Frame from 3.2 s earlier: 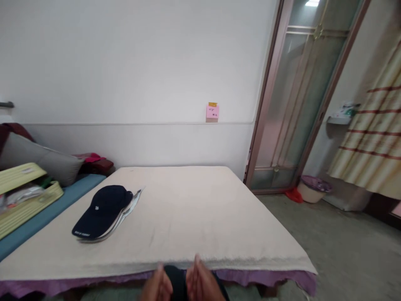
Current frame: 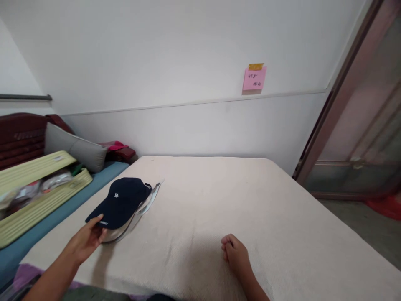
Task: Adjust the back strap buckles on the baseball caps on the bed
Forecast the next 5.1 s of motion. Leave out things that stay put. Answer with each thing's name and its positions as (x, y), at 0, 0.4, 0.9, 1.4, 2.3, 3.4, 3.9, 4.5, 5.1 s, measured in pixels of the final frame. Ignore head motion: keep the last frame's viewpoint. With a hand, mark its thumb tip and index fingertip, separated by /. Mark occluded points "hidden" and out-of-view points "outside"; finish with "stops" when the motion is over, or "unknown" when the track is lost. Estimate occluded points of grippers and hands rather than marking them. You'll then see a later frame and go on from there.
navy baseball cap: (122, 201) (179, 182) (221, 219) (207, 244) (216, 274) (217, 274) (220, 282) (220, 286) (222, 290)
left hand: (108, 215)/(105, 215) (177, 199)/(175, 194) (208, 232)/(214, 233) (190, 236)/(193, 227) (207, 247)/(216, 239) (211, 233)/(213, 234) (216, 237)/(219, 241) (217, 238)/(219, 237) (218, 239)/(220, 239)
right hand: (226, 244)/(223, 245) (218, 223)/(214, 229) (243, 215)/(236, 205) (244, 250)/(228, 238) (233, 224)/(229, 227) (237, 225)/(237, 227) (229, 231)/(233, 236) (228, 235)/(231, 239) (228, 234)/(231, 240)

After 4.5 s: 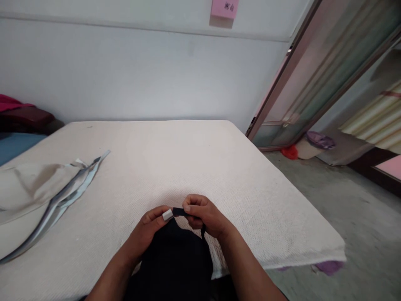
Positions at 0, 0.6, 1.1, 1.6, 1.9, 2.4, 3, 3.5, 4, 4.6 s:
navy baseball cap: (175, 262) (177, 264) (178, 266) (179, 270) (179, 271) (180, 270) (177, 268) stops
left hand: (172, 214)/(176, 210) (173, 216)/(176, 212) (174, 217)/(177, 218) (178, 221)/(182, 230) (176, 222)/(178, 229) (181, 231)/(183, 229) (180, 226)/(177, 223) (173, 215)/(167, 228) (176, 222)/(170, 231) (171, 217)/(167, 227)
right hand: (184, 208)/(188, 211) (184, 207)/(189, 211) (185, 216)/(187, 218) (184, 220)/(187, 222) (186, 218)/(186, 220) (189, 222)/(186, 218) (182, 218)/(179, 215) (178, 223)/(178, 217) (179, 229)/(180, 218) (185, 217)/(180, 212)

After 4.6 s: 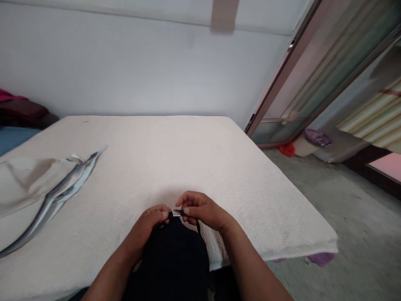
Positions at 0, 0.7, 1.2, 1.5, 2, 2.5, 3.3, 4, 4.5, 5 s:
navy baseball cap: (174, 261) (175, 262) (175, 263) (172, 256) (179, 250) (159, 228) (153, 194) (224, 135) (237, 143) (234, 147)
left hand: (169, 212)/(166, 221) (175, 216)/(169, 222) (177, 214)/(169, 218) (168, 203)/(165, 207) (169, 208)/(176, 212) (135, 189)/(140, 187) (132, 187)/(135, 174) (158, 188)/(167, 184) (160, 192)/(166, 187) (131, 191)/(131, 188)
right hand: (183, 211)/(178, 207) (177, 219)/(177, 214) (176, 221)/(175, 216) (179, 213)/(176, 213) (188, 197)/(188, 198) (193, 193)/(187, 184) (194, 186)/(189, 193) (237, 160)/(240, 165) (252, 156)/(249, 157) (246, 174)/(251, 172)

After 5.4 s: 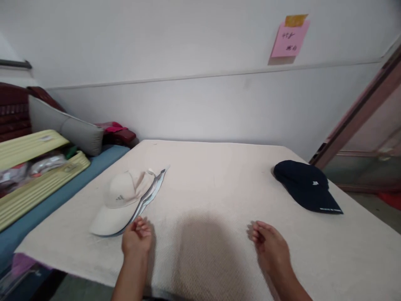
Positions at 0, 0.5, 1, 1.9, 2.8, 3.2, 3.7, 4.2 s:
beige baseball cap: (121, 199) (120, 198) (125, 191) (199, 197) (227, 272) (240, 299) (230, 298) (228, 299)
left hand: (141, 220)/(136, 219) (115, 229)/(108, 237) (124, 214)/(120, 219) (203, 234)/(199, 225) (200, 241)/(202, 234) (219, 268)/(224, 261) (223, 244)/(232, 246) (225, 251)/(228, 244)
right hand: (256, 226)/(259, 224) (220, 226)/(220, 223) (215, 228)/(214, 226) (238, 208)/(222, 205) (270, 287)/(246, 263) (257, 254)/(243, 248) (237, 228)/(227, 233) (232, 230)/(228, 238)

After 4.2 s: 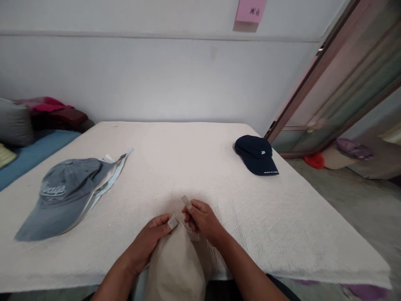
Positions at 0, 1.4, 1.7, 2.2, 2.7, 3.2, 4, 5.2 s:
beige baseball cap: (177, 265) (178, 276) (178, 278) (177, 283) stops
left hand: (178, 225)/(183, 217) (178, 229)/(181, 224) (179, 230)/(183, 228) (181, 232)/(184, 234) (181, 231)/(183, 234) (185, 232)/(186, 238) (183, 234)/(185, 235) (184, 233)/(185, 235)
right hand: (187, 204)/(185, 212) (188, 225)/(191, 237) (189, 232)/(193, 242) (191, 237)/(198, 245) (189, 236)/(196, 244) (191, 234)/(194, 240) (191, 232)/(191, 230) (190, 231)/(193, 231)

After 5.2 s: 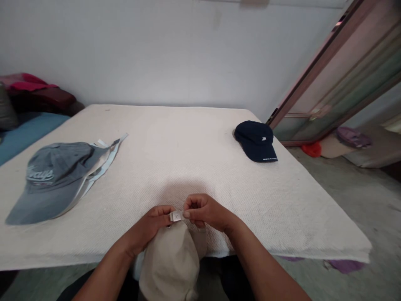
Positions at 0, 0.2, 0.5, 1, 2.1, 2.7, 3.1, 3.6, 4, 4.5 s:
left hand: (179, 216)/(180, 218) (183, 219)/(185, 220) (186, 220)/(191, 217) (184, 220)/(189, 221) (179, 218)/(182, 219) (182, 222)/(188, 218) (183, 221)/(187, 218) (186, 220)/(186, 218) (183, 221)/(189, 218) (184, 220)/(190, 224)

